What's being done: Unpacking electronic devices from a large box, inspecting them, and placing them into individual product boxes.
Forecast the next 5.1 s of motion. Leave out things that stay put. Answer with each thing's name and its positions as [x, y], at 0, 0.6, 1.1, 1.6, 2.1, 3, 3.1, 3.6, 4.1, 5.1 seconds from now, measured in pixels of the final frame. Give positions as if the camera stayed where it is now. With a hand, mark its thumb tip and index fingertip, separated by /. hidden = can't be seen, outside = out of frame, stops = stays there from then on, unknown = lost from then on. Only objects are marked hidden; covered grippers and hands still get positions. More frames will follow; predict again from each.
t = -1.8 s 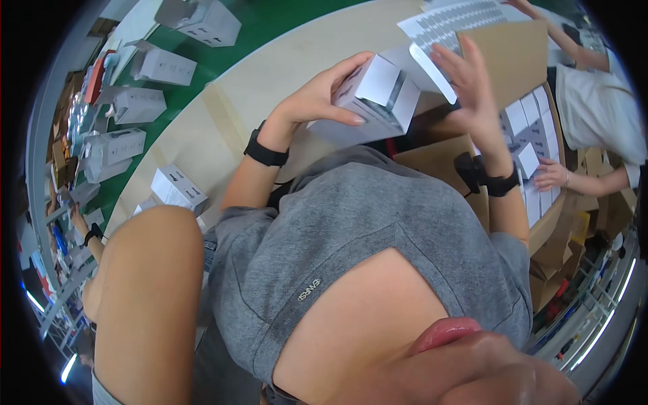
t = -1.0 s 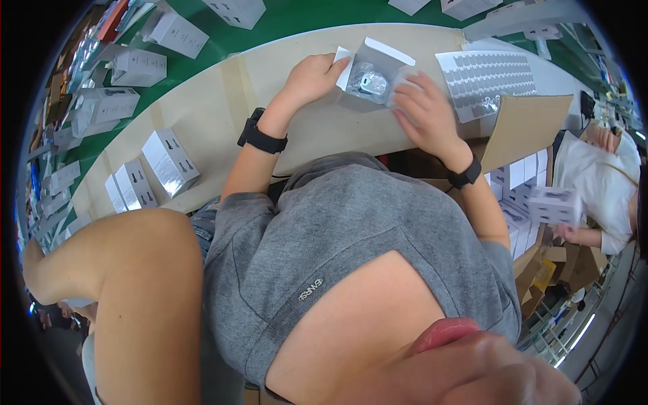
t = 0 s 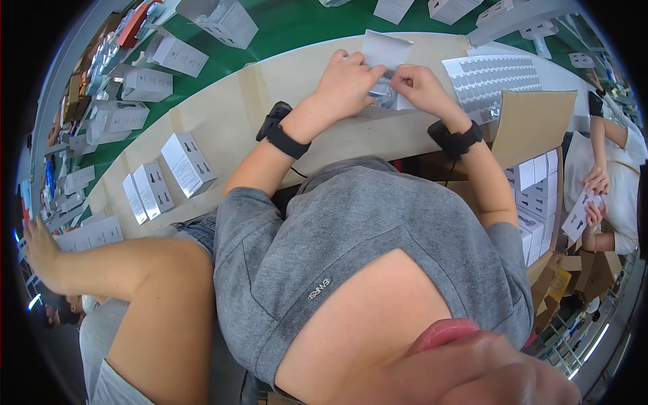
white product box: [385, 76] [395, 83] [401, 76] [385, 70] [377, 113] [382, 96] [379, 98] [369, 70] [342, 66] [297, 14]
bubble-wrapped blue device: [383, 93] [396, 90] [405, 87] [388, 63] [385, 63] [429, 76] [433, 75] [511, 38] outside [365, 23]
left hand: [373, 100]/[381, 78] [380, 84]/[391, 56] [399, 101]/[416, 56] [397, 83]/[387, 17] [362, 60]/[328, 25] [404, 118]/[409, 62] [402, 116]/[404, 67] [372, 73]/[355, 38] [344, 65]/[314, 42] [333, 35]/[303, 29]
right hand: [394, 88]/[397, 88] [419, 74]/[417, 80] [437, 81]/[435, 87] [420, 98]/[425, 58] [390, 82]/[396, 61] [439, 90]/[429, 50] [445, 91]/[435, 52] [558, 38]/[566, 22] outside outside

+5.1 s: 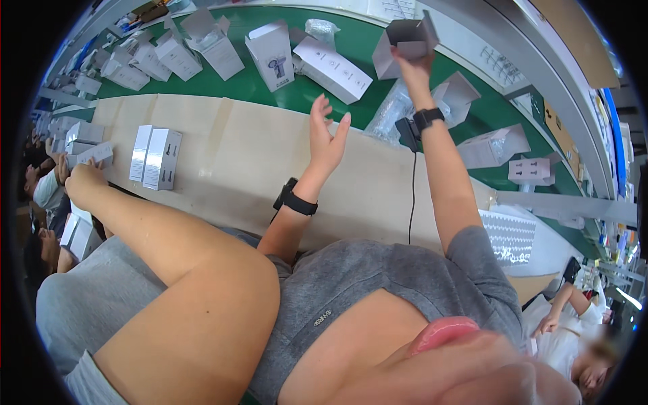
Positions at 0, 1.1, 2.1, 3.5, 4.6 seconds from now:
white product box: [403, 49] [481, 129] stops
white product box: hidden hidden [544, 340] [504, 267] [506, 246]
left hand: [347, 118]/[324, 96] [486, 315]/[494, 316] [503, 322]/[538, 310] [472, 255]/[475, 226] [478, 237]/[483, 229]
right hand: [390, 49]/[422, 41] [529, 385]/[533, 380] [528, 336]/[546, 325] [499, 238]/[494, 227] [490, 238]/[492, 232]

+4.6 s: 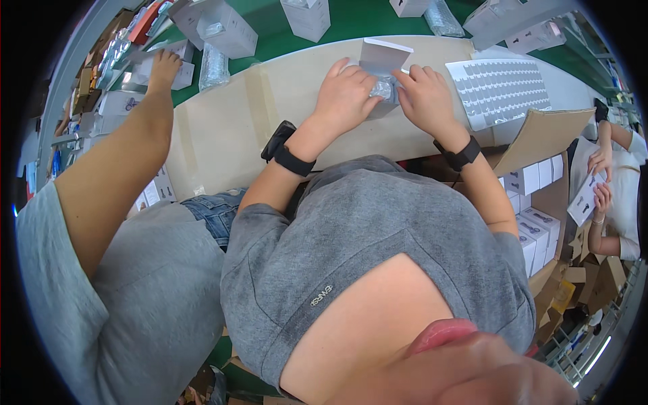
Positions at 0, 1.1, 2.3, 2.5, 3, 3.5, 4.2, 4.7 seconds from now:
white product box: [383, 81] [382, 81] [319, 85] [315, 42] outside [307, 2] stops
white product box: hidden hidden hidden hidden hidden [526, 184] [493, 192] [462, 210]
left hand: [377, 96]/[378, 83] [379, 92]/[381, 81] [324, 106]/[316, 81] [313, 29]/[293, 20] [322, 9]/outside [419, 117]/[425, 111] [468, 202]/[515, 163] [457, 205]/[482, 194]
right hand: [407, 90]/[403, 80] [399, 80]/[404, 82] [350, 107]/[347, 65] [401, 77]/[413, 44] [591, 248]/[589, 239] [517, 192]/[539, 192] [542, 226]/[556, 204] [506, 235]/[520, 225]

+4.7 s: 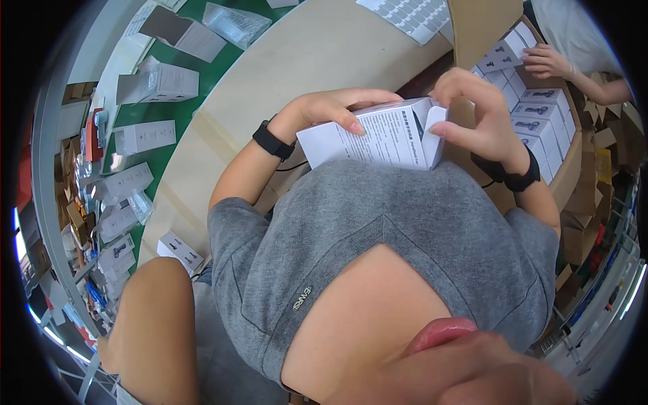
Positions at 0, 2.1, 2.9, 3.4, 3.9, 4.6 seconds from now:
white product box: [373, 137] [322, 58] [320, 55] [324, 53] [329, 56] [356, 39]
bubble-wrapped blue device: hidden [317, 60] [322, 61] [316, 63] [312, 75] [348, 40]
left hand: [361, 136]/[403, 107] [325, 79]/[320, 73] [330, 78]/[327, 71] [323, 82]/[312, 76] [323, 89]/[318, 83] [346, 74]/[342, 67]
right hand: [437, 129]/[447, 106] [335, 69]/[346, 65] [339, 61]/[331, 58] [353, 73]/[347, 70] [348, 77]/[342, 74] [387, 66]/[376, 40]

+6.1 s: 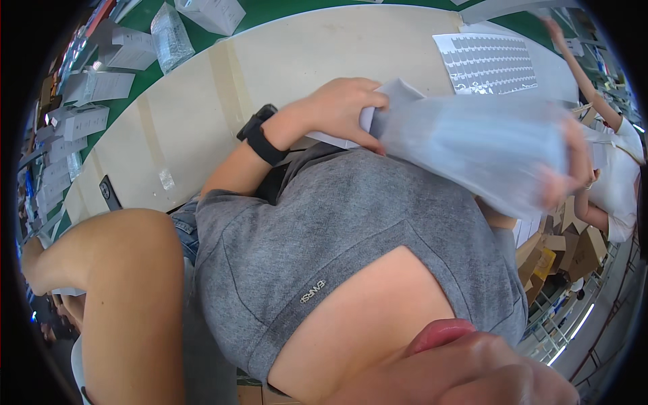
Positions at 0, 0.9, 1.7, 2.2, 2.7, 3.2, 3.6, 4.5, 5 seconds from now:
white product box: [354, 124] [285, 17] outside stops
bubble-wrapped blue device: [481, 142] outside outside stops
white product box: hidden hidden [560, 145] [529, 129] [544, 156] [519, 128] [485, 150] [465, 72] [469, 71]
left hand: [380, 151]/[392, 109] [260, 29]/[254, 29] [389, 76]/[391, 67] [446, 131]/[450, 126] [481, 140]/[489, 132] [523, 146]/[545, 110] [495, 155]/[512, 137] [479, 82]/[462, 66] [463, 51]/[447, 55]
right hand: [540, 163]/[540, 130] [337, 2]/outside [589, 208]/[583, 201] [527, 132]/[551, 135] [547, 163]/[564, 169] [563, 153]/[566, 132] [528, 177]/[538, 158] [504, 61]/[497, 54] [490, 106]/[492, 89]

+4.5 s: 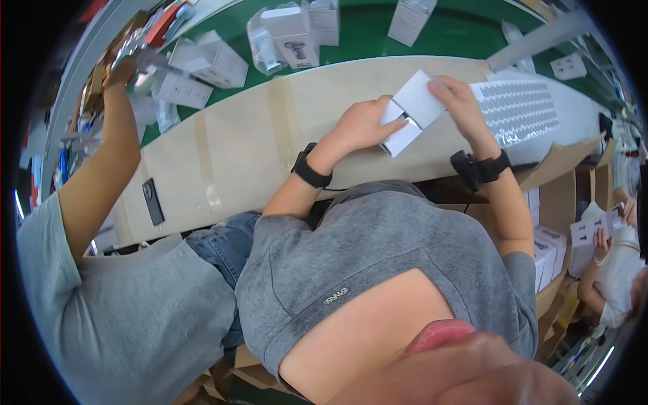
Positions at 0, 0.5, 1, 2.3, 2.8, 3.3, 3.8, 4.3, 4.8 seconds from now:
white product box: [407, 116] [412, 114] [414, 110] [420, 106] [452, 106] [438, 77] [417, 35] [445, 32] [445, 32]
left hand: [407, 121]/[394, 109] [392, 93]/[382, 102] [404, 99]/[401, 85] [408, 119]/[411, 113] [451, 140]/[459, 111] [449, 101]/[406, 53] [419, 97]/[412, 87] [435, 125]/[433, 125] [462, 149]/[461, 147]
right hand: [434, 88]/[430, 85] [433, 148]/[426, 126] [436, 136]/[438, 124] [424, 116]/[420, 103] [481, 143]/[483, 117] [452, 112]/[466, 61] [411, 46]/[420, 28] [565, 168]/[552, 139] [537, 240]/[553, 238]

